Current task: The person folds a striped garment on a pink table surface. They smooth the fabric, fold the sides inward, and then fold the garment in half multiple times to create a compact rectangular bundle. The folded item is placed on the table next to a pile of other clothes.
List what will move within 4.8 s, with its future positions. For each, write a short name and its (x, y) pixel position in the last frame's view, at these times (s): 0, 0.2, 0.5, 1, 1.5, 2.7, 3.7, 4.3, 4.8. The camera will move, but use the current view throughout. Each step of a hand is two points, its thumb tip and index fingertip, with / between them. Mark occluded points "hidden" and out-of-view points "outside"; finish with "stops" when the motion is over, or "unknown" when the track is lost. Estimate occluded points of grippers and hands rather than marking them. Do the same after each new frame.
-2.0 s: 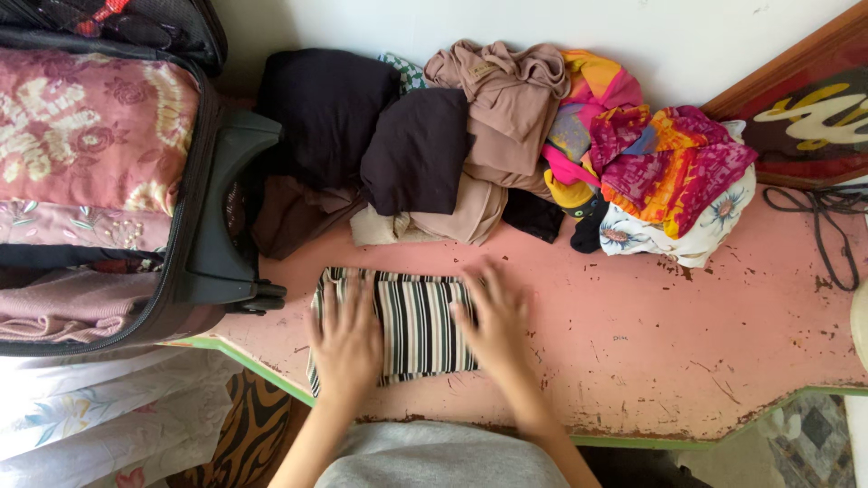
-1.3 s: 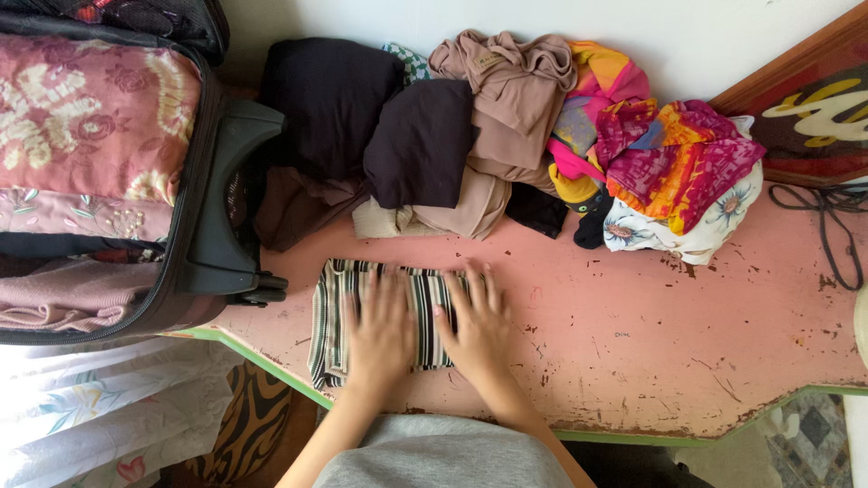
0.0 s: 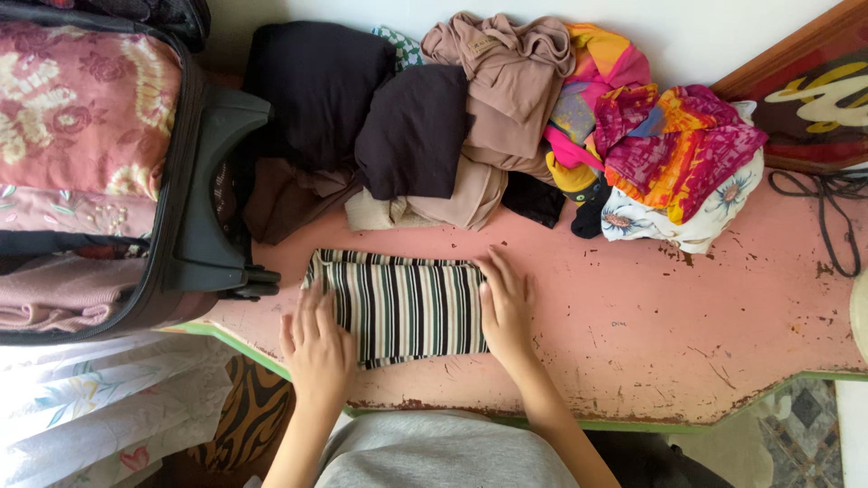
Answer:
black and white striped top: (397, 308) (397, 308) (397, 308) (397, 308) (397, 308) (397, 308) (397, 308) (399, 312) (443, 348)
left hand: (333, 325)/(324, 290) (380, 309)/(379, 273) (386, 293)/(367, 256) (355, 285)/(324, 255) (396, 288)/(376, 254) (341, 283)/(313, 251) (411, 338)/(394, 293) (420, 362)/(420, 311) (434, 378)/(441, 354)
right hand: (484, 284)/(478, 260) (448, 285)/(448, 260) (420, 301)/(428, 262) (483, 278)/(490, 253) (444, 293)/(454, 259) (470, 297)/(483, 258) (503, 308)/(480, 266) (472, 329)/(473, 307) (467, 360)/(460, 348)

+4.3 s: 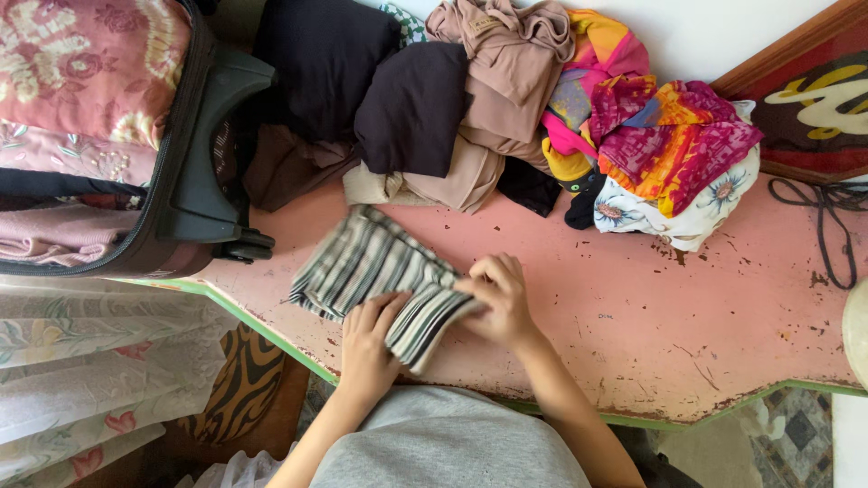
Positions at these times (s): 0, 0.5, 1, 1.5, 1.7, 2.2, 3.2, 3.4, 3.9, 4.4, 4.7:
black and white striped top: (385, 283) (426, 324) (425, 303) (430, 292) (429, 288) (431, 293) (428, 313) (428, 319) (427, 314) (428, 306) (428, 306)
left hand: (405, 340)/(408, 290) (416, 355)/(425, 332) (398, 320)/(387, 321) (404, 297)/(388, 278) (435, 304)/(439, 264) (380, 282)/(365, 258) (397, 306)/(380, 294) (396, 314)/(384, 301) (395, 299)/(363, 282) (427, 309)/(415, 266) (372, 284)/(369, 251)
right hand: (458, 311)/(461, 287) (452, 343)/(446, 330) (450, 312)/(457, 309) (461, 297)/(491, 264) (446, 299)/(448, 254) (468, 271)/(478, 244) (465, 300)/(468, 290) (461, 305)/(466, 295) (462, 292)/(475, 271) (437, 302)/(442, 262) (465, 284)/(467, 251)

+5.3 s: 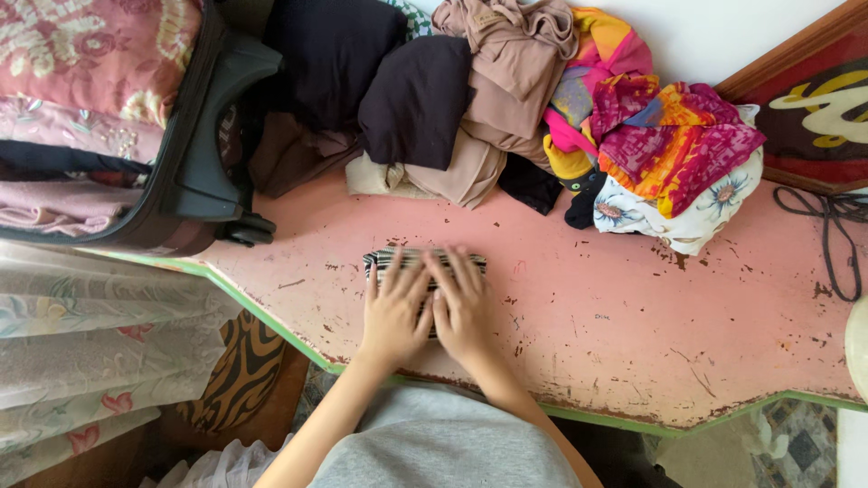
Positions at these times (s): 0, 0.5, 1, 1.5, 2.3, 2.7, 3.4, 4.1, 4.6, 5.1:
black and white striped top: (426, 290) (426, 290) (426, 290) (430, 294) (377, 280) (367, 283) (370, 277) (383, 281) (378, 266) (397, 288)
left hand: (428, 297)/(430, 260) (368, 277)/(363, 247) (421, 302)/(417, 264) (414, 342)/(419, 313) (351, 252)/(353, 226) (354, 263)/(339, 219) (365, 257)/(360, 220) (356, 289)/(351, 259) (361, 269)/(356, 232) (369, 292)/(356, 273)
right hand: (440, 288)/(432, 255) (485, 269)/(487, 249) (448, 290)/(453, 258) (454, 346)/(453, 297) (405, 244)/(425, 225) (397, 267)/(414, 232) (380, 264)/(397, 230) (417, 280)/(426, 240) (353, 259)/(351, 225) (443, 232)/(449, 212)

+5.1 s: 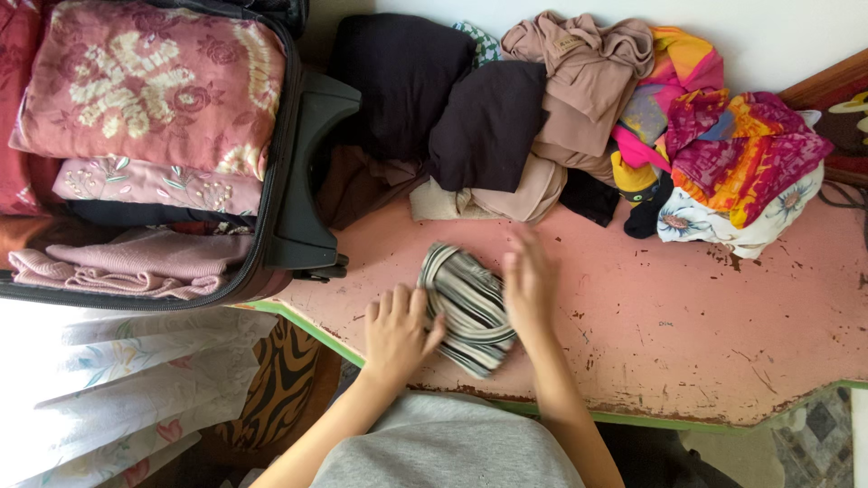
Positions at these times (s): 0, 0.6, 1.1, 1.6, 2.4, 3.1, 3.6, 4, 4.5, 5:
black and white striped top: (465, 309) (475, 311) (475, 311) (475, 311) (495, 293) (478, 299) (475, 301) (475, 301) (475, 301) (478, 283)
left hand: (435, 314)/(418, 295) (455, 312)/(448, 264) (419, 272)/(412, 242) (472, 327)/(465, 278) (452, 311)/(450, 269) (436, 289)/(450, 266) (429, 277)/(417, 241) (437, 267)/(436, 235) (446, 283)/(413, 248) (452, 318)/(456, 293)
right hand: (509, 252)/(508, 229) (466, 309)/(479, 271) (534, 269)/(532, 249) (487, 305)/(501, 269) (513, 312)/(540, 250) (502, 283)/(504, 265) (488, 288)/(504, 249) (507, 268)/(529, 236) (507, 290)/(528, 254) (495, 306)/(513, 292)

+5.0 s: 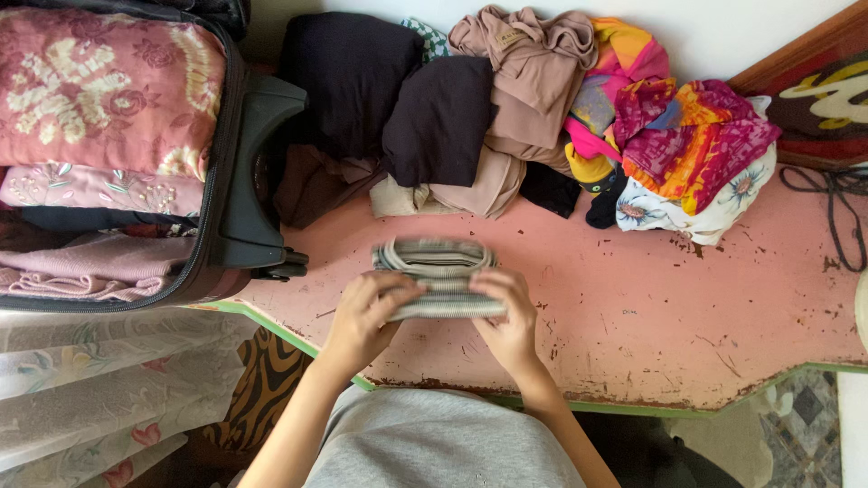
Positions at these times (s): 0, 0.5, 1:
black and white striped top: (438, 278) (434, 302) (429, 301)
left hand: (414, 313)/(414, 288) (416, 332)/(425, 296) (416, 297)/(405, 258)
right hand: (459, 300)/(473, 286) (454, 316)/(454, 292) (437, 281)/(455, 247)

